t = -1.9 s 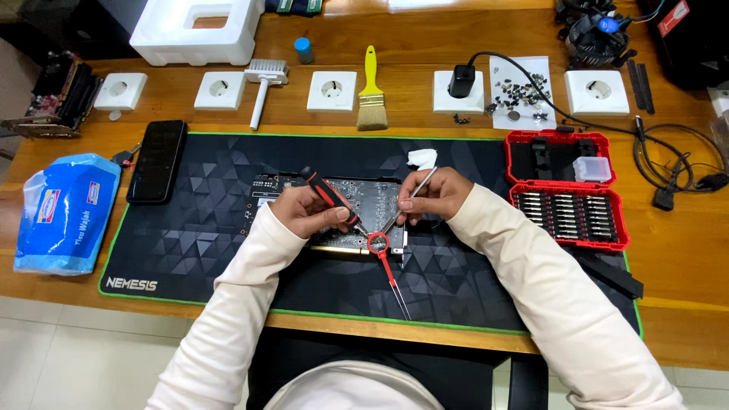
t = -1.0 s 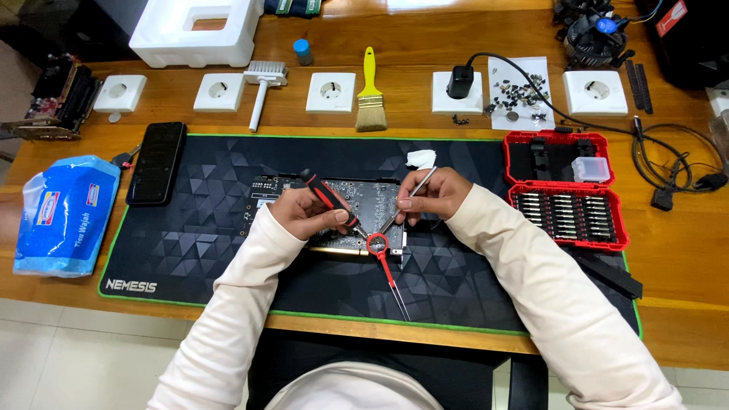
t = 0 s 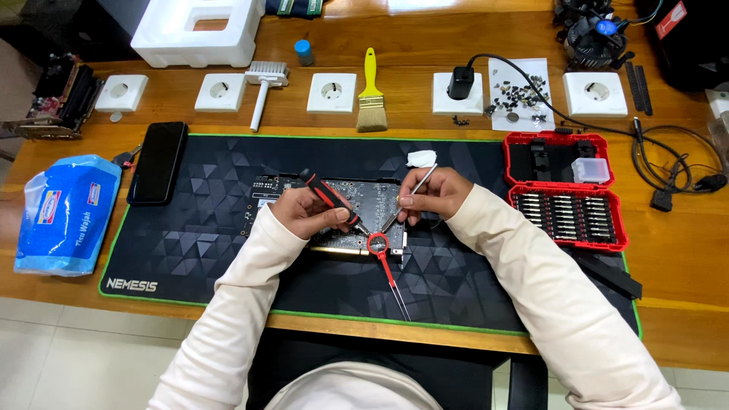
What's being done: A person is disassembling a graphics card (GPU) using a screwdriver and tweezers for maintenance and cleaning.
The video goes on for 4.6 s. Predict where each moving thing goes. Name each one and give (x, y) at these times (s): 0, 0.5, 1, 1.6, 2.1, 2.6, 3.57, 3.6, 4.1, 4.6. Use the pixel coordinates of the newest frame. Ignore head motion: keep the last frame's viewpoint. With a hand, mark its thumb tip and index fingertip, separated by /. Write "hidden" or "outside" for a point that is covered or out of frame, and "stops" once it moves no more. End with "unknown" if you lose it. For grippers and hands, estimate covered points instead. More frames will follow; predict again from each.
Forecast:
red and black screwdriver: (334, 202) (333, 201) (330, 199) (305, 186) (325, 201) (328, 209) stops
silver metal tweezers: (411, 196) (411, 196) (413, 193) (425, 169) (415, 195) stops
left hand: (349, 214)/(354, 210) (349, 215)/(353, 211) (344, 210)/(348, 207) (318, 193)/(322, 183) (344, 219)/(344, 202) (351, 231)/(352, 212) stops
right hand: (400, 204)/(399, 202) (401, 204)/(399, 203) (403, 201)/(400, 200) (418, 168)/(414, 170) (400, 211)/(400, 202) stops

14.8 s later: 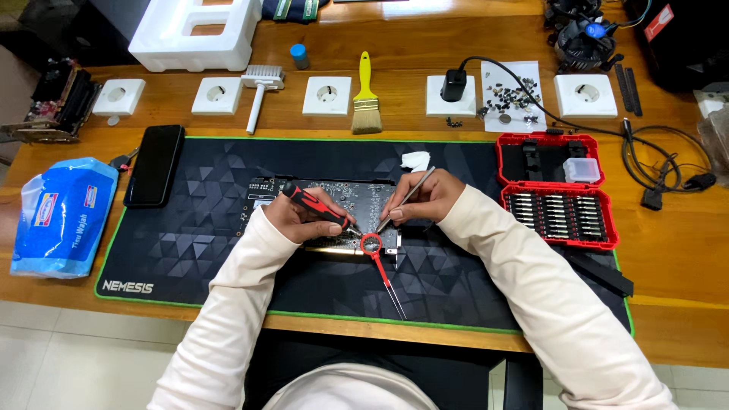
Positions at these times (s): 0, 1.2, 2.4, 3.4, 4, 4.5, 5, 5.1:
red and black screwdriver: (321, 210) (322, 210) (323, 210) (354, 180) (361, 191) stops
silver metal tweezers: (406, 199) (406, 200) (406, 199) (415, 169) (414, 187) stops
left hand: (346, 233)/(348, 215) (346, 233)/(347, 213) (345, 233)/(347, 214) (367, 200)/(370, 193) (369, 216)/(374, 209) stops
right hand: (392, 219)/(389, 209) (391, 219)/(388, 211) (392, 219)/(390, 209) (407, 179)/(406, 177) (400, 201)/(401, 195) stops

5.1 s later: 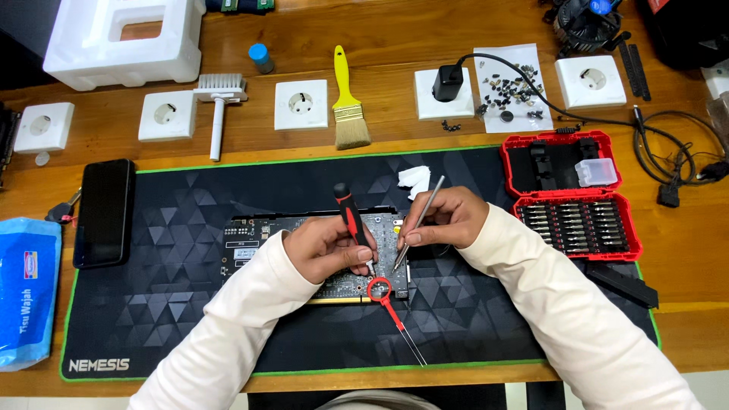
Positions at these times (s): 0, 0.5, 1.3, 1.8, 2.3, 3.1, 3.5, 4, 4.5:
red and black screwdriver: (354, 227) (356, 228) (354, 228) (354, 227) (355, 227) (354, 227) (341, 215) (320, 205) (311, 203)
silver metal tweezers: (419, 222) (418, 222) (419, 223) (418, 222) (418, 222) (417, 222) (433, 209) (409, 346) (440, 367)
red magnifier tweezers: (396, 320) (396, 320) (396, 320) (396, 320) (396, 320) (396, 320) (396, 320) (399, 322) (428, 319)
left hand: (371, 255)/(373, 247) (369, 258)/(373, 249) (370, 256)/(374, 248) (369, 253)/(373, 245) (370, 255)/(374, 248) (368, 256)/(372, 247) (357, 239)/(362, 237) (336, 219)/(339, 227) (332, 214)/(335, 221)
right hand: (405, 244)/(403, 233) (403, 242)/(402, 233) (405, 241)/(402, 232) (405, 242)/(402, 232) (404, 241)/(401, 231) (403, 242)/(401, 232) (423, 209)/(421, 229) (396, 354)/(418, 336) (438, 346)/(444, 338)

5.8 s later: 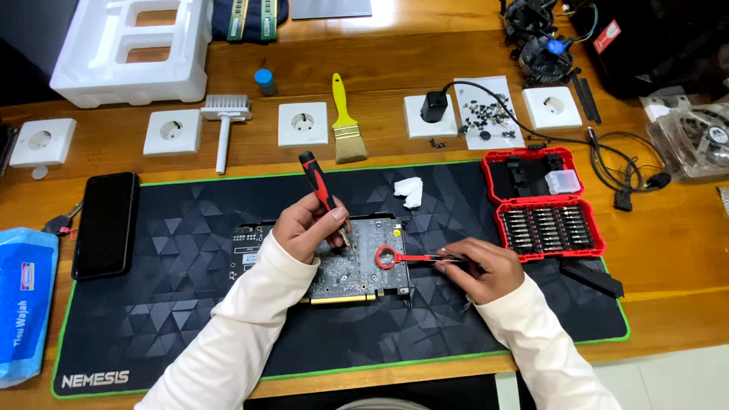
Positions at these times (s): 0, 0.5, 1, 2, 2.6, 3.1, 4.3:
red and black screwdriver: (326, 199) (318, 202) (326, 219) (307, 200) stops
silver metal tweezers: (469, 273) (489, 264) (494, 259) (478, 278) (474, 228) (462, 247) (462, 247)
red magnifier tweezers: (419, 257) (431, 250) (435, 249) (431, 261) (418, 255) (414, 249) (428, 269)
left hand: (343, 213)/(346, 213) (335, 213)/(339, 219) (332, 229)/(324, 212) (414, 280)/(411, 267) (408, 241)/(404, 257) (402, 239)/(398, 253) (414, 262)/(410, 272)
right hand: (440, 262)/(440, 256) (451, 260)/(451, 252) (456, 257)/(456, 250) (437, 267)/(442, 260) (488, 229)/(463, 219) (463, 258)/(468, 252) (461, 266)/(467, 276)

